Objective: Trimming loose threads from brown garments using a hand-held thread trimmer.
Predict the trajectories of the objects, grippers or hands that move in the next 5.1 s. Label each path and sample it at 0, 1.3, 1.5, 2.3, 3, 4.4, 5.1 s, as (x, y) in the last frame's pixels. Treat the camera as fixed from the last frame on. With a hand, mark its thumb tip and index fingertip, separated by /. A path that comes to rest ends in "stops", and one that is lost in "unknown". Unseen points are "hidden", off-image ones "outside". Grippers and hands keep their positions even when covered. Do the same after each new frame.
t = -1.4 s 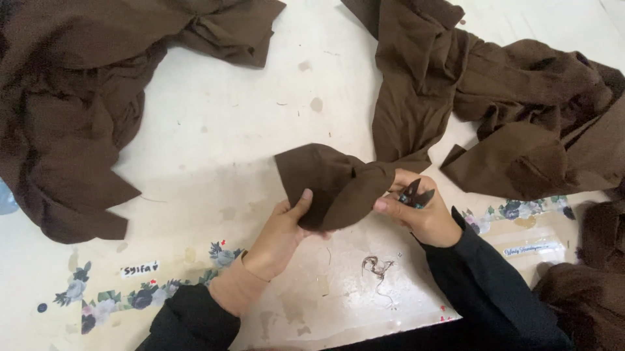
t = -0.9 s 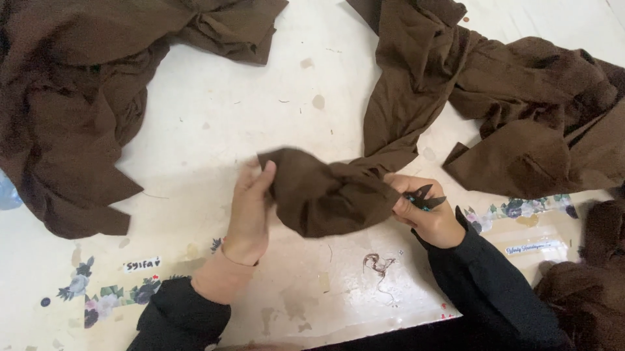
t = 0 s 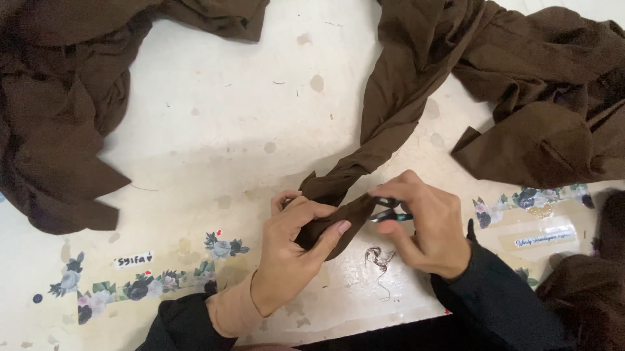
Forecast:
black and teal thread trimmer: (389, 210) (388, 195) (416, 193) (445, 194) (392, 163) (399, 195) (388, 216)
brown long-sleeved shirt: (469, 54) (469, 58) (461, 53) (463, 59) (451, 85) (441, 86) (442, 85)
left hand: (347, 223)/(340, 223) (323, 206)/(301, 217) (315, 194)/(299, 211) (314, 200)/(316, 193) (340, 246)/(352, 192) (348, 223)/(347, 224) (345, 230)/(347, 220)
right hand: (379, 226)/(376, 191) (351, 205)/(366, 202) (378, 187)/(381, 199) (415, 180)/(413, 195) (364, 153)/(366, 150) (393, 204)/(384, 182) (370, 231)/(370, 197)

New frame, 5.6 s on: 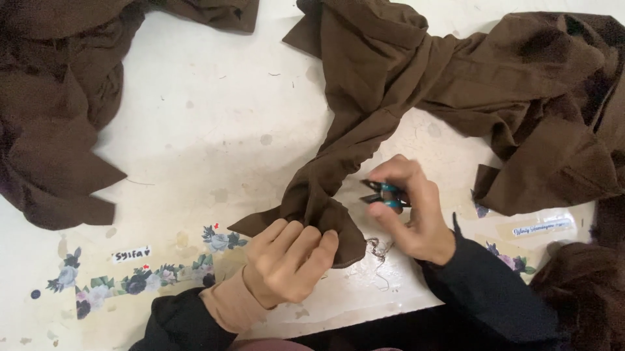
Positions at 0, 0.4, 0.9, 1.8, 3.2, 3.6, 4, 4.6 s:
black and teal thread trimmer: (387, 195) (369, 214) (386, 221) (376, 211) (400, 188) (378, 214) (400, 220) (394, 218)
left hand: (320, 231)/(329, 239) (332, 235)/(327, 252) (345, 240)/(334, 254) (339, 242)/(333, 251) (342, 220)/(350, 220) (342, 221)/(348, 223) (344, 224)/(354, 220) (326, 228)/(336, 249)
right hand: (374, 206)/(372, 180) (354, 230)/(357, 208) (356, 232)/(361, 199) (365, 223)/(367, 206) (384, 202)/(388, 170) (364, 223)/(368, 205) (372, 219)/(365, 214) (380, 228)/(372, 205)

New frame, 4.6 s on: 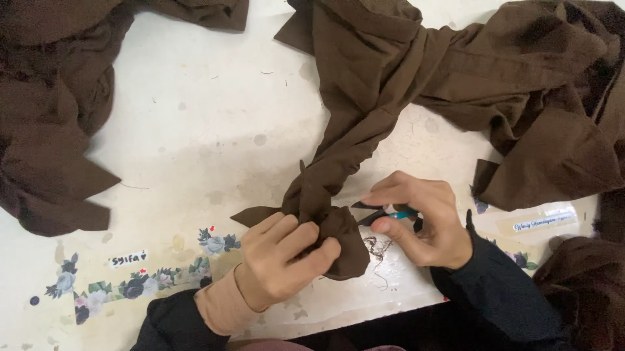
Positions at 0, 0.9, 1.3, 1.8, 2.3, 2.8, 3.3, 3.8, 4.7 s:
black and teal thread trimmer: (389, 214) (430, 182) (410, 188) (421, 185) (415, 212) (405, 195) (417, 195) (419, 167) (431, 185)
brown long-sleeved shirt: (432, 66) (440, 67) (447, 66) (438, 65) (437, 66) (423, 69) (421, 72) (428, 68) (439, 68)
left hand: (320, 226)/(330, 246) (325, 236)/(328, 256) (281, 225)/(270, 219) (303, 183)/(311, 192) (325, 200)/(337, 176) (331, 224)/(332, 219) (317, 210)/(307, 239) (284, 167)/(297, 178) (299, 188)/(319, 182)
right hand: (375, 225)/(367, 201) (399, 191)/(413, 135) (370, 187)/(369, 197) (380, 180)/(378, 187) (372, 200)/(364, 191) (372, 198)/(369, 204) (384, 184)/(396, 207) (388, 145)/(398, 186) (392, 182)/(388, 140)

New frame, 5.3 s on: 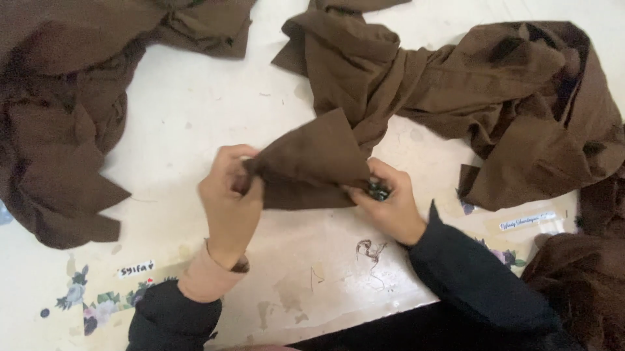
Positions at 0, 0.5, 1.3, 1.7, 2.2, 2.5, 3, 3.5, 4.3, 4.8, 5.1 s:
black and teal thread trimmer: (377, 190) (371, 178) (272, 154) (408, 119) (534, 185) outside outside (509, 148) outside (516, 161) (469, 162)
brown long-sleeved shirt: (420, 84) (418, 96) (347, 115) (365, 152) (370, 138) (360, 126) (355, 131) (342, 135) (391, 251) (425, 310) (376, 190)
left hand: (249, 179)/(262, 158) (129, 176)/(110, 147) unknown
right hand: (346, 191)/(346, 181) (372, 176)/(347, 160) (254, 164)/(247, 159) (375, 123)/(374, 101) (511, 180)/(524, 173) outside outside (468, 146)/(470, 103) (556, 136)/(539, 150) outside unknown

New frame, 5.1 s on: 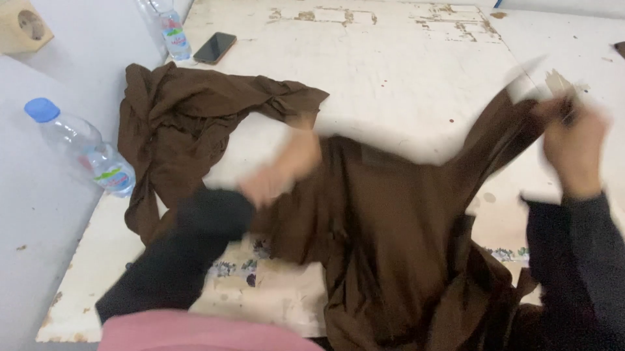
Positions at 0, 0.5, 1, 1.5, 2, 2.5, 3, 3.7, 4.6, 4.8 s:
black and teal thread trimmer: (448, 215) (417, 215) (391, 246) (422, 225) (392, 235) (408, 231) (364, 267) (369, 299) (399, 246) (388, 247)
brown long-sleeved shirt: (391, 224) (346, 124) (353, 151) (353, 163) (353, 164) (347, 170) stops
left hand: (307, 135)/(311, 135) (301, 194)/(269, 150) (335, 205)/(362, 206) (355, 215)/(348, 210) (359, 222)/(358, 211) (351, 242)/(347, 229) (341, 230)/(359, 235) (332, 222)/(335, 214) (349, 246)/(351, 241) (352, 252)/(353, 247)

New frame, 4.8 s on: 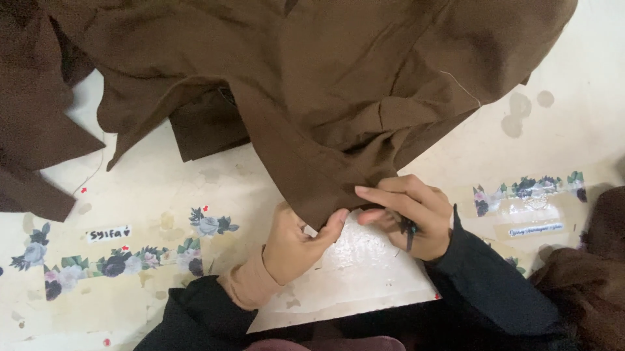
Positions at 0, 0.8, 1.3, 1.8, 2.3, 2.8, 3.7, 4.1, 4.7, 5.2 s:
black and teal thread trimmer: (407, 228) (392, 198) (407, 206) (414, 208) (375, 223) (375, 219) (414, 180) (372, 223) (382, 211) (352, 235)
brown long-sleeved shirt: (327, 68) (330, 64) (334, 64) (327, 65) (329, 69) (327, 71) (309, 52) (318, 68) (310, 87) (323, 97)
left hand: (342, 218)/(342, 207) (343, 220)/(341, 210) (354, 216)/(327, 239) (329, 225)/(335, 233) (327, 233)/(335, 243) (334, 234)/(339, 242) (285, 181)/(281, 169) (314, 223)/(313, 191) (317, 231)/(312, 201) (310, 225)/(311, 201)
right hand: (362, 206)/(358, 191) (377, 200)/(375, 179) (395, 212)/(393, 191) (381, 210)/(380, 188) (366, 237)/(370, 206) (352, 232)/(362, 216) (408, 188)/(403, 174) (343, 206)/(335, 194) (347, 215)/(344, 220) (331, 214)/(325, 211)

